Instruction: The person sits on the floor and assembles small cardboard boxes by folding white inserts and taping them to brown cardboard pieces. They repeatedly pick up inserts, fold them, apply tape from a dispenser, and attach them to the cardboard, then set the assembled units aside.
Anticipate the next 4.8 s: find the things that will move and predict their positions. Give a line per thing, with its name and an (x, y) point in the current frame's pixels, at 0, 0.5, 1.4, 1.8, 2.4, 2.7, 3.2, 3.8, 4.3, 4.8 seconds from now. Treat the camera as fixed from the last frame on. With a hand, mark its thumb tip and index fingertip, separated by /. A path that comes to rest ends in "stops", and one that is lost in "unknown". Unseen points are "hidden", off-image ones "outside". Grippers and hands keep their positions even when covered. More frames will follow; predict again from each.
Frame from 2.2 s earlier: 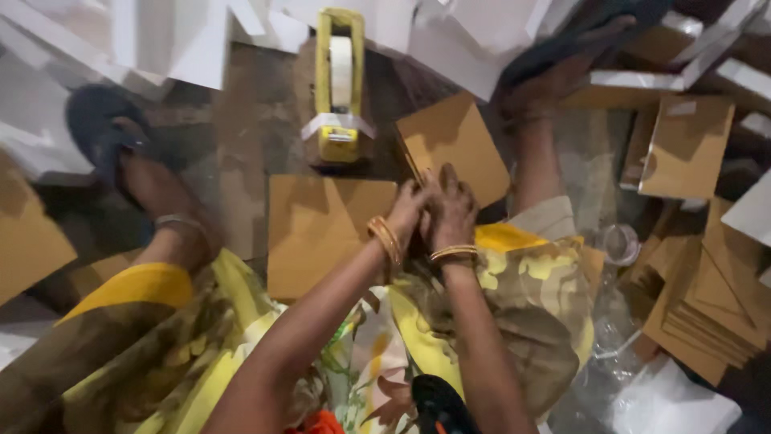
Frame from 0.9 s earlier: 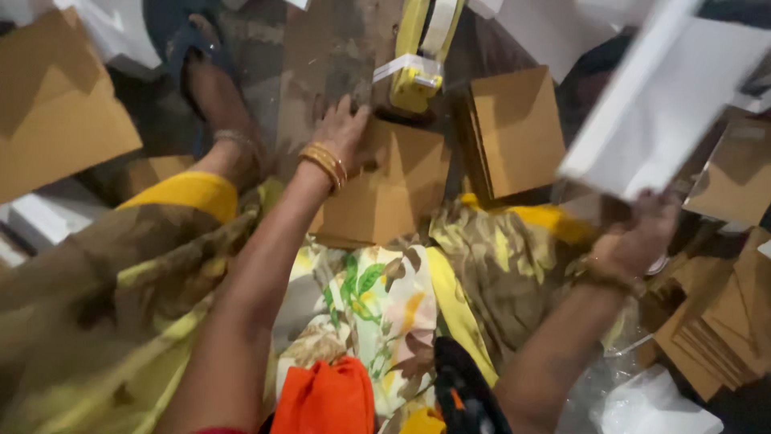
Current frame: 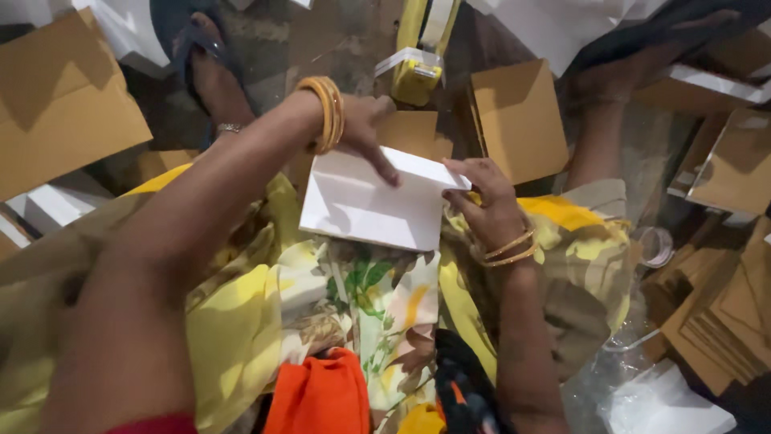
white L-shaped foam insert: (379, 197) (389, 227) (395, 207) (401, 223) (390, 229) (388, 230) (386, 231) (387, 179) (386, 140) (380, 139)
left hand: (390, 184)/(382, 111) (381, 206)/(400, 168) (387, 181)/(412, 140) (433, 171)/(422, 172) (411, 162)/(436, 193) (410, 163)/(440, 197) (410, 169)/(434, 203) (429, 139)/(401, 119) (407, 179)/(420, 140) (411, 165)/(419, 154)
right hand: (444, 197)/(447, 163) (470, 206)/(457, 201) (464, 205)/(454, 191) (482, 181)/(463, 168) (451, 180)/(447, 173) (461, 185)/(448, 171) (449, 179)/(445, 173) (630, 184)/(629, 157) (450, 193)/(457, 167) (441, 197)/(451, 177)

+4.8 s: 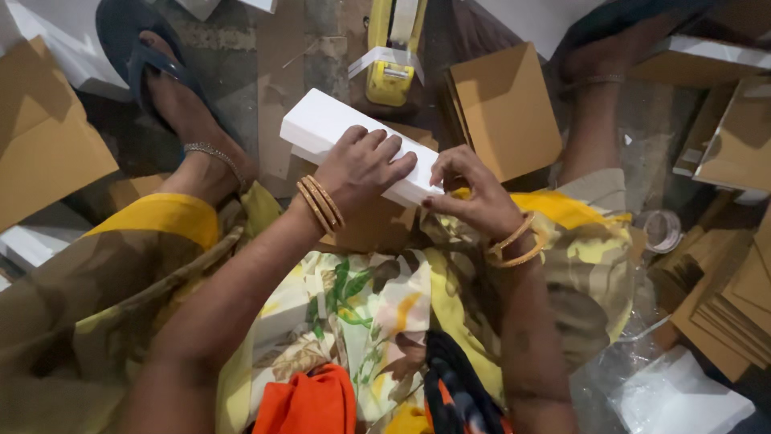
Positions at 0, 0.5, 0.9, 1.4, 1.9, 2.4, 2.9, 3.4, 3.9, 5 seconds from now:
white L-shaped foam insert: (361, 149) (361, 153) (361, 151) (364, 148) (361, 151) (361, 150) (361, 151) (359, 152) (344, 211) (350, 208)
left hand: (396, 173)/(403, 160) (395, 168)/(402, 158) (394, 167)/(401, 156) (394, 171)/(404, 160) (390, 164)/(402, 157) (391, 166)/(402, 156) (393, 166)/(402, 155) (386, 163)/(401, 149) (381, 214)/(385, 183) (364, 212)/(368, 164)
right hand: (429, 203)/(437, 182) (432, 193)/(456, 185) (442, 196)/(444, 168) (427, 205)/(439, 192) (452, 178)/(465, 181) (435, 195)/(445, 185) (447, 181)/(442, 173) (519, 165)/(538, 145) (397, 220)/(397, 184) (398, 215)/(405, 180)

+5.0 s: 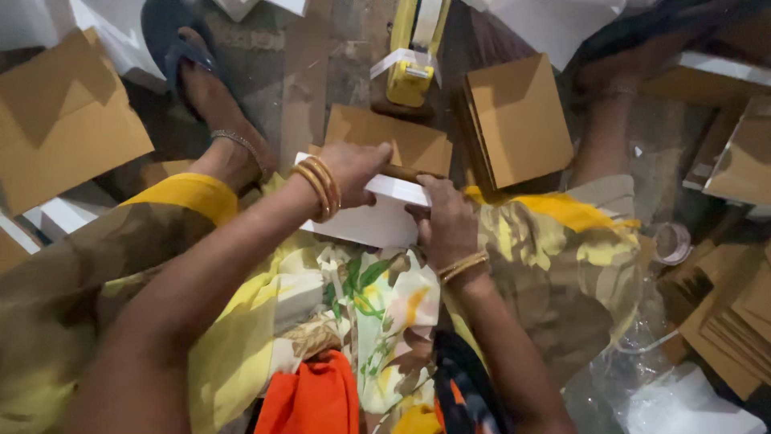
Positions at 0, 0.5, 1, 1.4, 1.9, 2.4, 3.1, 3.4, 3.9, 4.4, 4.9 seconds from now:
white L-shaped foam insert: (365, 203) (379, 174) (383, 171) stops
creased brown cardboard sheet: hidden hidden hidden hidden hidden hidden hidden (497, 116) (482, 124) (493, 149) (383, 196)
narrow brown cardboard sheet: (519, 119) (519, 119) (519, 119) (519, 119) (520, 106) (518, 105) (519, 104) (569, 63) (512, 95) (506, 97) (506, 97)
left hand: (378, 207)/(384, 162) (389, 171)/(391, 146) (351, 158)/(344, 130) (354, 156)/(351, 128) (392, 167)/(387, 142) (396, 162)/(389, 139) (394, 165)/(385, 142) (393, 167)/(386, 142) (393, 164)/(386, 141) (396, 163)/(386, 143) (409, 162)/(391, 140)
right hand: (411, 212)/(420, 177) (419, 181)/(446, 137) (422, 169)/(438, 149) (419, 169)/(438, 142) (481, 148)/(503, 122) (522, 129)/(558, 109) (523, 128)/(561, 112) (568, 111)/(592, 90) (494, 175)/(490, 146) (488, 193)/(498, 163) (388, 239)/(389, 207)

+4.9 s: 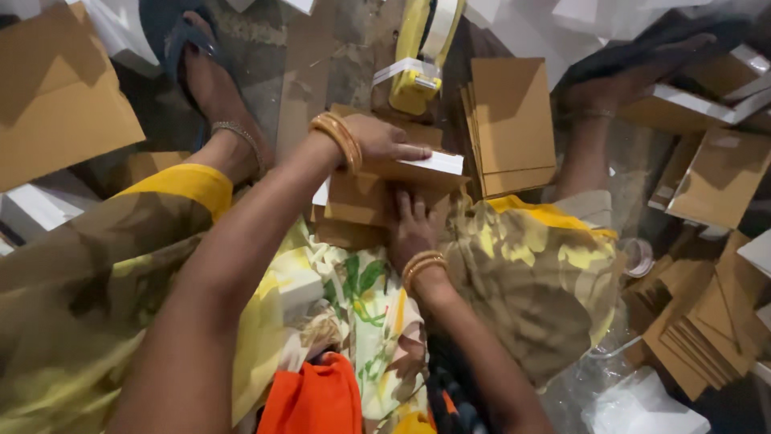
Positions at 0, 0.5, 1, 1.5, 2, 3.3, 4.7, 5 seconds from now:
white L-shaped foam insert: (392, 166) (392, 156) (391, 149) (362, 133) (356, 129) (367, 125) (412, 149) (409, 145)
creased brown cardboard sheet: (388, 197) (391, 189) (386, 184) (366, 170) (362, 168) (371, 166) (405, 182) (401, 180)
left hand: (419, 165)/(400, 142) (386, 170)/(395, 141) (396, 165)/(396, 137) (379, 132)/(383, 127) (379, 132)/(382, 124) (381, 133)/(391, 120) (366, 146)/(375, 123) (362, 143)/(374, 123)
right hand: (389, 239)/(392, 208) (453, 192)/(460, 177) (433, 160)/(451, 135) (474, 116)/(453, 106) (433, 131)/(435, 130) (424, 106)/(439, 69) (472, 186)/(472, 162) (476, 92)/(469, 80)

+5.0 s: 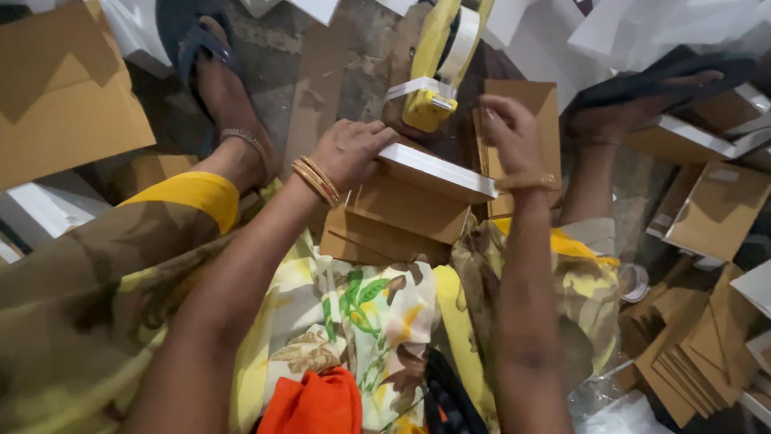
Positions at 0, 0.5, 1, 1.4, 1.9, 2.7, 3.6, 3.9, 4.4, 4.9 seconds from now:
white L-shaped foam insert: (422, 166) (438, 169) (442, 171) (442, 169) (444, 167) (445, 196) (440, 189) (436, 187) (474, 129) (401, 149)
creased brown cardboard sheet: (412, 200) (427, 200) (434, 204) (428, 201) (429, 204) (430, 227) (423, 222) (419, 218) (469, 163) (407, 185)
left hand: (376, 161)/(389, 142) (400, 163)/(407, 144) (411, 172)/(406, 147) (392, 168)/(406, 143) (390, 168)/(400, 144) (403, 205)/(421, 169) (386, 186)/(397, 154) (380, 189)/(391, 164) (439, 164)/(428, 99) (397, 155)/(417, 125)
right hand: (489, 118)/(483, 105) (399, 184)/(398, 177) (400, 188)/(397, 181) (431, 178)/(435, 170) (424, 129)/(449, 86) (418, 164)/(413, 155) (456, 216)/(455, 171) (453, 217)/(453, 177) (495, 186)/(516, 178) (452, 219)/(463, 216)

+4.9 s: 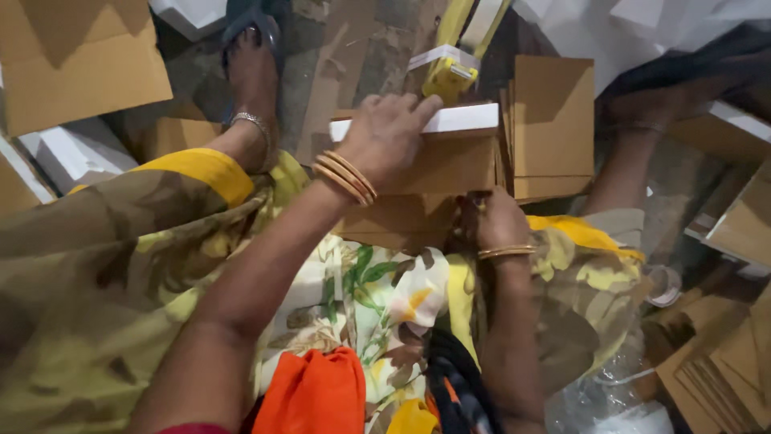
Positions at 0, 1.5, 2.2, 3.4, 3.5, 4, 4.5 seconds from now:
white L-shaped foam insert: (416, 124) (390, 103) (391, 111) (398, 138) (404, 137) (411, 138) (412, 139)
creased brown cardboard sheet: (419, 163) (390, 144) (390, 151) (392, 174) (396, 172) (400, 175) (402, 176)
left hand: (410, 130)/(433, 100) (402, 114)/(409, 100) (402, 121)/(409, 100) (405, 144)/(427, 130) (405, 147)/(429, 130) (409, 155)/(435, 132) (412, 155)/(436, 133)
right hand: (464, 200)/(475, 199) (443, 155)/(442, 153) (457, 150)/(466, 113) (499, 161)/(507, 138) (533, 181)/(551, 161) (581, 227)/(598, 211) (644, 225)/(660, 200)

